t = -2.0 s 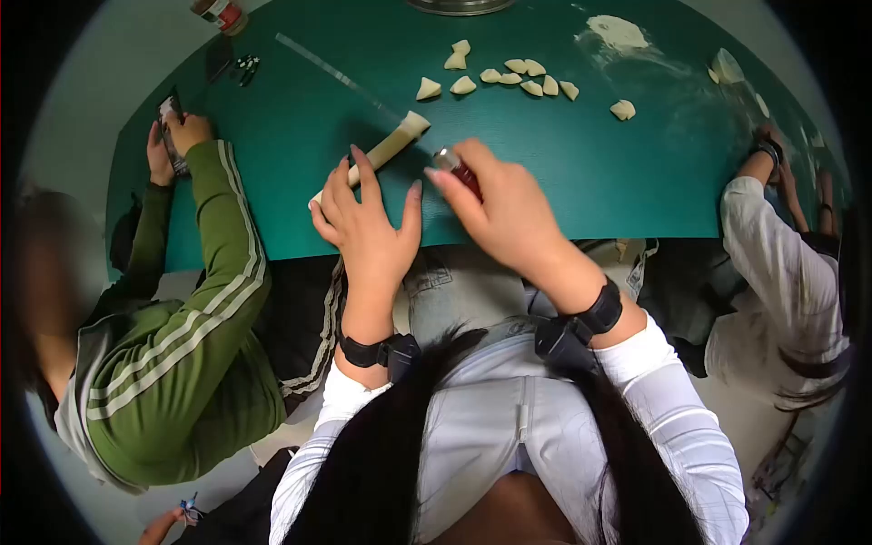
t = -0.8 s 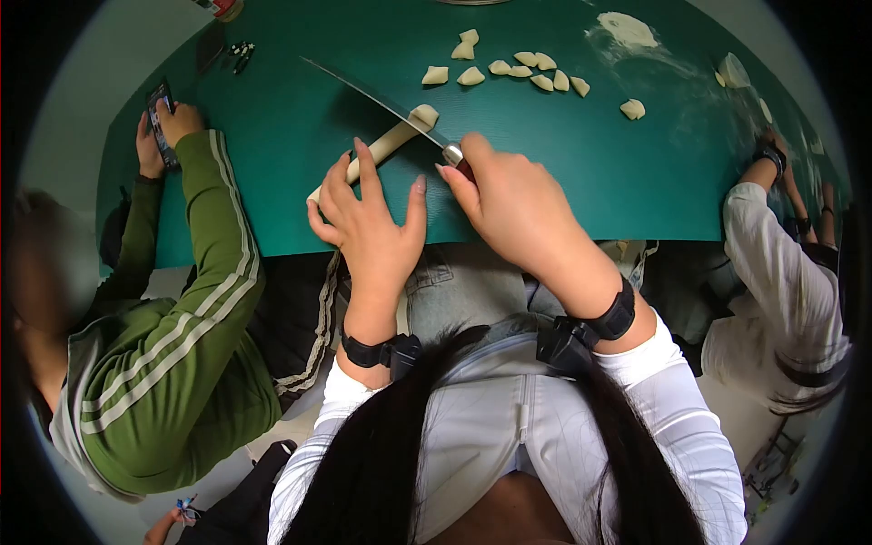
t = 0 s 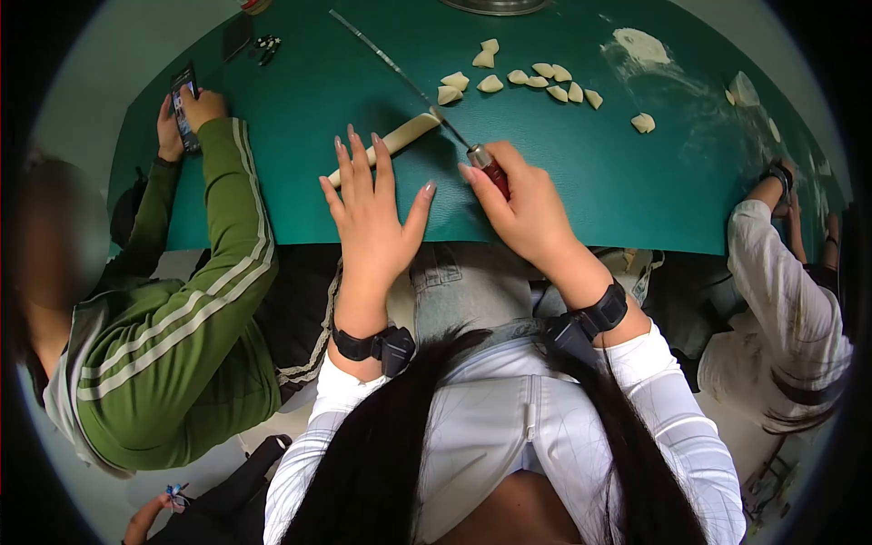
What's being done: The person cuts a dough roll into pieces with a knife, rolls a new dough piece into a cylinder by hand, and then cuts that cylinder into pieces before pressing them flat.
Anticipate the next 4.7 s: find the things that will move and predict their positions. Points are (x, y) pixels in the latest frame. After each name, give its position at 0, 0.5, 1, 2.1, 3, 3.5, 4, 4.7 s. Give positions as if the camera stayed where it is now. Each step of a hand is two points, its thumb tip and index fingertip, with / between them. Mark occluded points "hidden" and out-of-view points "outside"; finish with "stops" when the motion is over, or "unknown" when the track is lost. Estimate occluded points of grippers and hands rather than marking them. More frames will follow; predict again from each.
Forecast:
red-handled cleaver: (429, 104) (420, 122) (418, 124) (417, 117) (402, 98) (463, 73) (651, 45) (684, 54)
right hand: (465, 171)/(481, 163) (454, 178)/(475, 169) (454, 180)/(472, 171) (452, 179)/(473, 170) (429, 128)/(454, 129) (484, 133)/(505, 128) (655, 87)/(668, 87) (681, 78)/(692, 80)

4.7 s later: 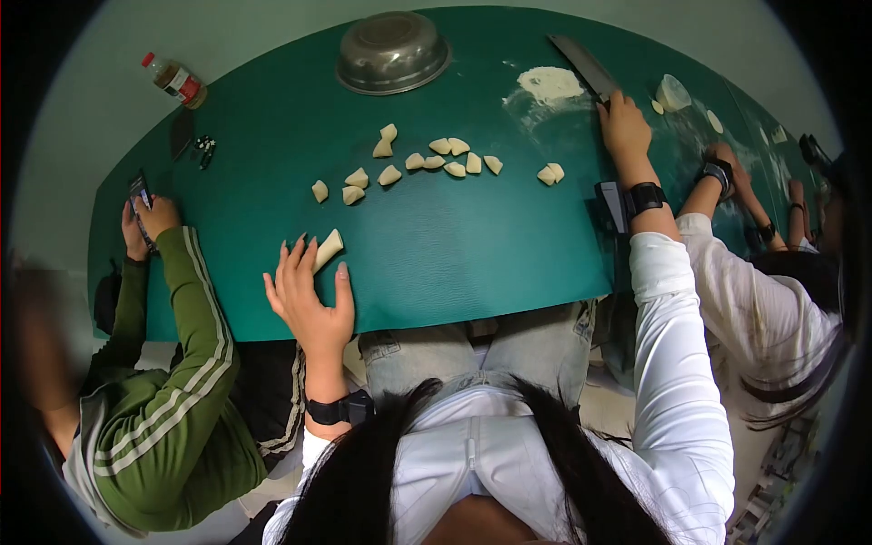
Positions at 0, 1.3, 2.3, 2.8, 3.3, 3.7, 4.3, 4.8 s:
small dough piece: (556, 170) (558, 175) hidden hidden (595, 216) (593, 215) (603, 199) (611, 185)
right hand: (599, 105)/(611, 103) (570, 181)/(550, 163) (588, 224)/(587, 208) (591, 221)/(596, 210) (596, 246)/(608, 201) (600, 156)/(617, 124) (581, 158)/(602, 123) (623, 121)/(603, 154)

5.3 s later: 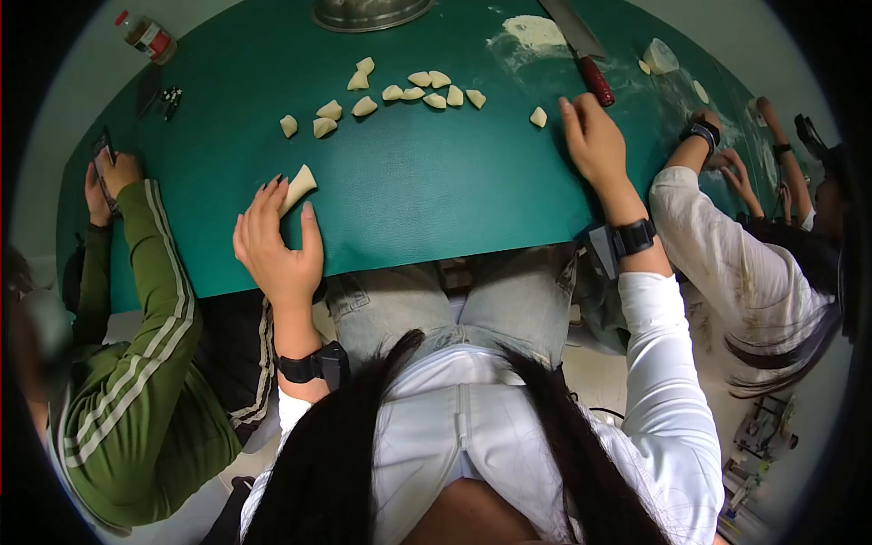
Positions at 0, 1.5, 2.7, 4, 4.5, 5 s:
small dough piece: (538, 117) hidden (566, 147) stops
right hand: (569, 102)/(578, 112) (537, 128)/(528, 104) (561, 92)/(573, 64) (553, 180)/(567, 130) (560, 171)/(594, 131) (560, 181)/(580, 129)

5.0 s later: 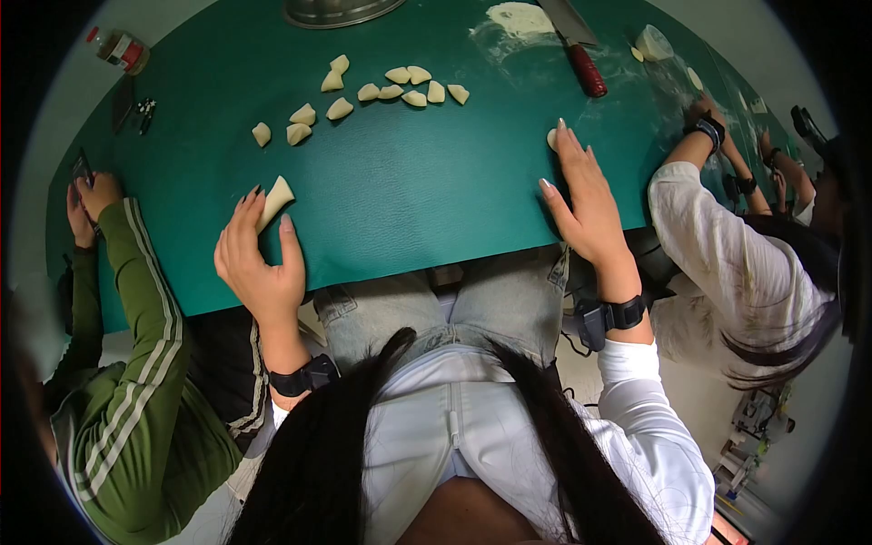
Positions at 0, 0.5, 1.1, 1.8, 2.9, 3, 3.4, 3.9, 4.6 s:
small dough piece: (555, 139) (558, 137) (558, 131) hidden hidden hidden (524, 147) stops
right hand: (550, 181)/(571, 125) (537, 178)/(540, 121) (552, 138)/(562, 116) (513, 34)/(519, 25) (501, 97)/(509, 71) (503, 101)/(503, 69) (516, 162)/(527, 98) (530, 184)/(521, 144) (588, 160)/(598, 122)

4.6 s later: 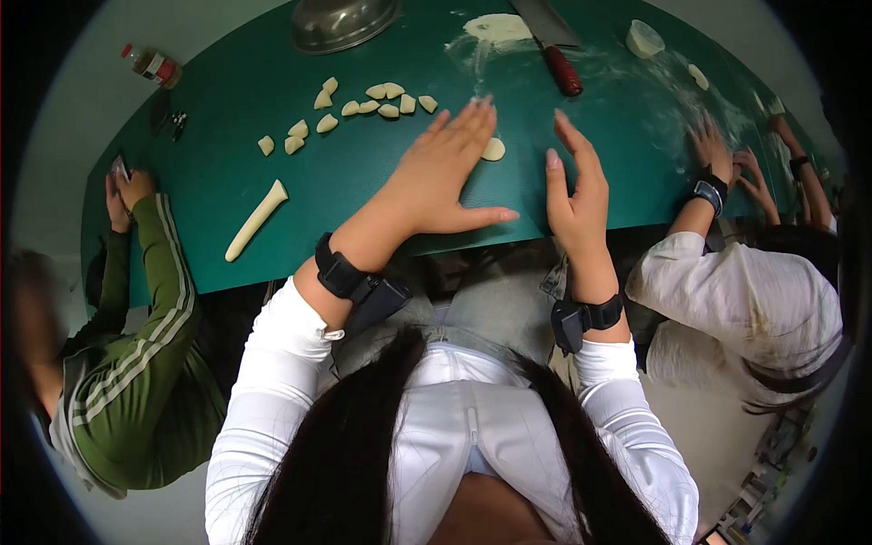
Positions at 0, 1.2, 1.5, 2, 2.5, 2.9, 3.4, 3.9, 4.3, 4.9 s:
long dough roll: (256, 219) (256, 219) (256, 219) (256, 219) (256, 219) (256, 219) (250, 221) (267, 230) (341, 204) (413, 168)
small dough piece: (492, 149) (487, 148) (486, 152) (483, 161) (493, 171) hidden hidden hidden hidden hidden
left hand: (509, 219)/(493, 118) (510, 225)/(471, 147) (510, 229)/(484, 146) (513, 244)/(485, 115) (387, 247)/(302, 155) (378, 241)/(299, 161) (256, 239)/(205, 219) (264, 246)/(251, 233) (319, 206)/(323, 197) (383, 162)/(361, 131)
right hand: (548, 156)/(556, 116) (502, 166)/(550, 102) (514, 172)/(572, 109) (544, 179)/(550, 135) (482, 234)/(484, 170) (441, 212)/(446, 148) (281, 217)/(261, 182) (293, 223)/(285, 207) (377, 197)/(371, 171) (467, 154)/(484, 145)

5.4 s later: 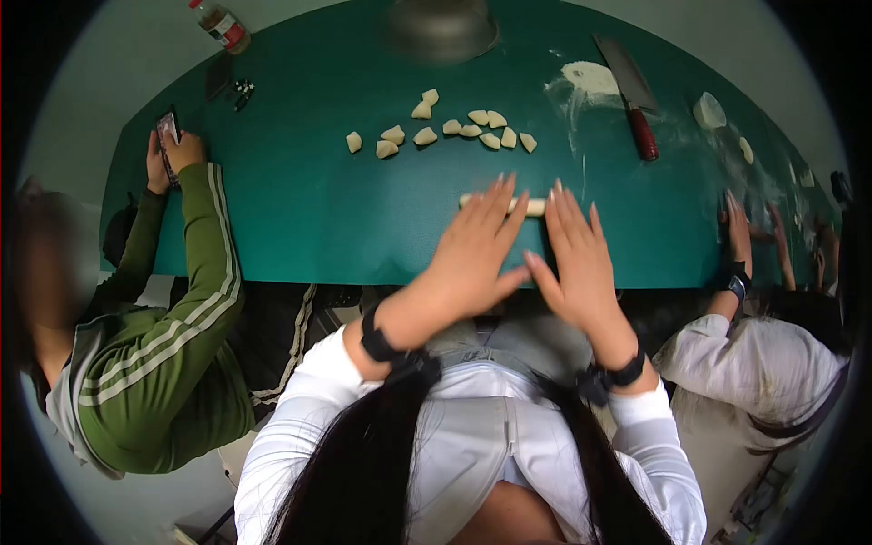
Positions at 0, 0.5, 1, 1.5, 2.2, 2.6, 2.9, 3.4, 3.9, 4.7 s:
long dough roll: (518, 206) (513, 203) (515, 214) (516, 210) (527, 191) (520, 201) (525, 187) (509, 189) (511, 199) (491, 220)
small dough piece: (527, 142) (527, 142) (527, 142) (527, 142) (527, 142) (527, 142) (527, 142) (527, 142) (514, 170) (517, 166)
left hand: (522, 275)/(522, 194) (519, 287)/(530, 205) (523, 309)/(539, 214) (516, 296)/(526, 211) (526, 256)/(511, 170) (514, 270)/(498, 186) (511, 244)/(511, 171) (572, 235)/(543, 158) (570, 254)/(549, 172) (405, 272)/(402, 245)
right hand: (528, 257)/(553, 197) (520, 255)/(550, 191) (517, 283)/(549, 211) (518, 279)/(552, 207) (526, 243)/(556, 174) (529, 278)/(562, 204) (518, 241)/(553, 174) (574, 282)/(606, 220) (591, 268)/(623, 212) (516, 172)/(511, 98)

